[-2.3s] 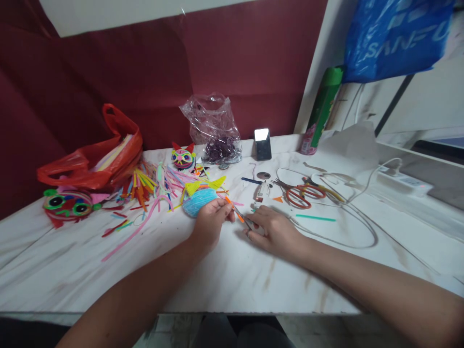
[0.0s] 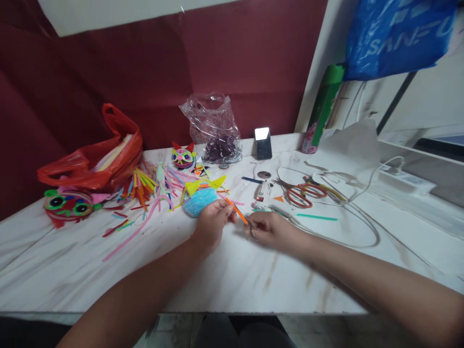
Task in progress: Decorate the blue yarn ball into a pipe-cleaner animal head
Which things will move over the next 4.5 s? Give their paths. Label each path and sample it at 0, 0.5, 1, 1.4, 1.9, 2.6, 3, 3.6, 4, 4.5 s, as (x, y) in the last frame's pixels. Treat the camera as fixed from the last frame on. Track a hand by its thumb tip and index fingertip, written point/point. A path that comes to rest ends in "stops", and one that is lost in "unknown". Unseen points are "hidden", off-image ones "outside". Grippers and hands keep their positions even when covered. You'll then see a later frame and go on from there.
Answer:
small metal scissors: (250, 226) (293, 158) (289, 167) (285, 175) stops
large orange-handled scissors: (299, 191) (299, 191) (299, 191) (292, 186) (265, 222) (258, 224) (261, 222) (264, 221) stops
right hand: (246, 231)/(256, 237) (288, 166)/(292, 166) unknown

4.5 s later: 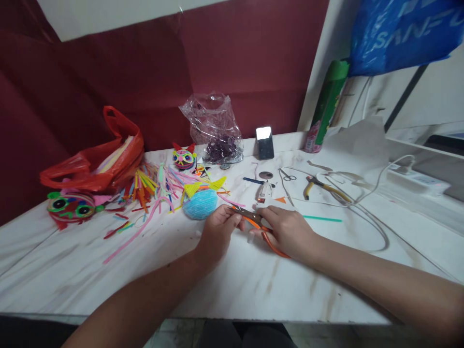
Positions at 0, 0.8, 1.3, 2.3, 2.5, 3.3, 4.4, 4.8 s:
orange pipe cleaner: (236, 211) (242, 215) (246, 218) (235, 207) (234, 208) (245, 215) (259, 239) (257, 231)
large orange-handled scissors: (261, 226) (262, 227) (264, 227) (263, 227) (264, 228) (267, 224) (276, 217) (282, 212)
left hand: (240, 214)/(239, 217) (246, 216)/(243, 217) (246, 216)/(241, 218) (239, 212)/(236, 212) (239, 212)/(236, 213) (240, 210)/(236, 214) (254, 235)/(251, 237) (252, 228)/(249, 231)
right hand: (253, 227)/(259, 221) (252, 229)/(257, 219) (252, 232)/(259, 224) (249, 231)/(258, 223) (249, 232)/(257, 225) (253, 223)/(260, 222) (258, 229)/(255, 216) (262, 222)/(261, 211)

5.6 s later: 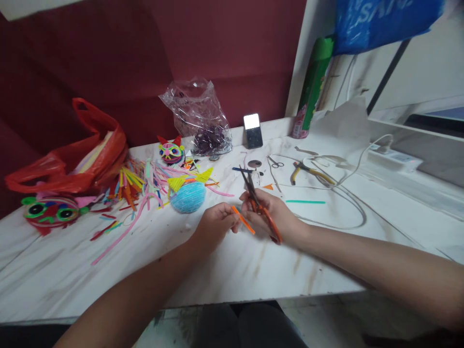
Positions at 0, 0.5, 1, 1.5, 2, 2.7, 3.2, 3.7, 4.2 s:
orange pipe cleaner: (243, 219) (245, 218) (239, 207) (228, 211) (236, 210) (225, 209) (228, 208) (227, 201) (228, 200)
large orange-handled scissors: (260, 206) (258, 207) (267, 193) (261, 201) (265, 199) (251, 221) (254, 221) (253, 215) (255, 214)
left hand: (238, 218)/(236, 220) (239, 214)/(238, 215) (228, 201)/(223, 205) (239, 212)/(235, 214) (241, 214)/(238, 218) (228, 214)/(230, 211) (233, 214)/(234, 212) (228, 203)/(228, 207) (226, 206)/(229, 205)
right hand: (244, 216)/(244, 204) (244, 217)/(244, 204) (251, 200)/(252, 192) (244, 210)/(246, 200) (245, 210)/(246, 200) (244, 221)/(241, 212) (243, 222)/(246, 219) (242, 212)/(251, 218) (246, 214)/(244, 206)

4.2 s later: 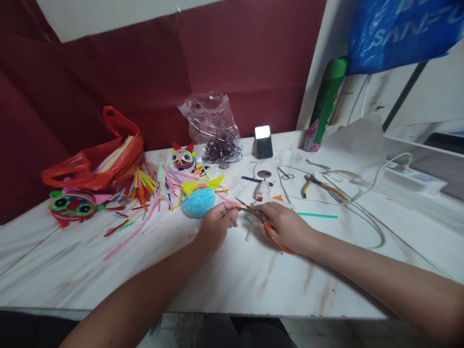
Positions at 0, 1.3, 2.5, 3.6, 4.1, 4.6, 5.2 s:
large orange-handled scissors: (266, 223) (264, 225) (321, 174) (298, 177) stops
left hand: (236, 213)/(238, 212) (238, 211)/(237, 218) (239, 212)/(238, 216) (235, 211)/(236, 204) (238, 213)/(239, 215) (228, 201)/(235, 209) (234, 207)/(234, 212)
right hand: (255, 223)/(253, 215) (254, 223)/(259, 225) (305, 169)/(310, 164) (239, 207)/(242, 214) (246, 210)/(246, 213) (245, 205)/(249, 211) (248, 204)/(251, 211)

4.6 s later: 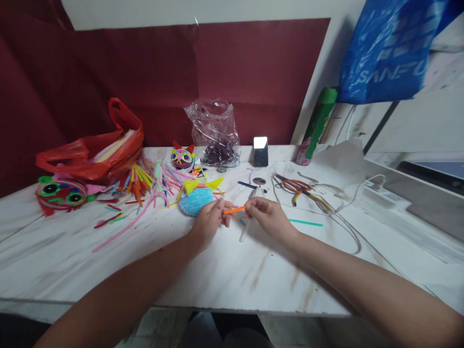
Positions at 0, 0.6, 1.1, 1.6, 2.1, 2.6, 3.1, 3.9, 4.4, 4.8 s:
orange pipe cleaner: (235, 210) (242, 206) (235, 206) (233, 208) (239, 207) (241, 215) (240, 206) (243, 196) (237, 189) (217, 206)
blue yarn ball with yellow ears: (196, 201) (196, 201) (196, 201) (196, 201) (196, 201) (196, 201) (196, 201) (196, 202) (197, 198) (187, 188)
left hand: (227, 200)/(232, 210) (232, 207)/(231, 213) (237, 212)/(234, 212) (237, 214)/(233, 217) (227, 204)/(228, 205) (231, 213)/(232, 222) (233, 212)/(230, 211) (195, 208)/(182, 202) (199, 197)/(187, 182) (184, 184)/(177, 175)
right hand: (243, 206)/(246, 212) (246, 205)/(248, 213) (241, 210)/(246, 219) (240, 210)/(244, 219) (248, 207)/(246, 211) (245, 214)/(240, 217) (246, 206)/(248, 213) (250, 196)/(253, 201) (247, 191)/(250, 196) (229, 204)/(228, 206)

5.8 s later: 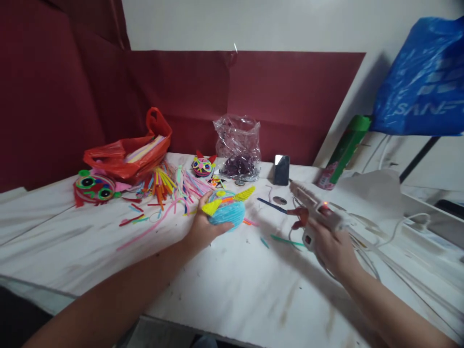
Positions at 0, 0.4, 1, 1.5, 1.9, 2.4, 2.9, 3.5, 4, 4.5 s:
white hot glue gun: (280, 228) (282, 243) (277, 249) (278, 248) (279, 248) (280, 247) (290, 239) (296, 238) (299, 235) (300, 234)
left hand: (232, 223)/(215, 192) (237, 232)/(218, 194) (242, 232)/(222, 197) (242, 231)/(223, 197) (242, 231)/(222, 196) (240, 230)/(222, 196) (235, 228)/(220, 195) stops

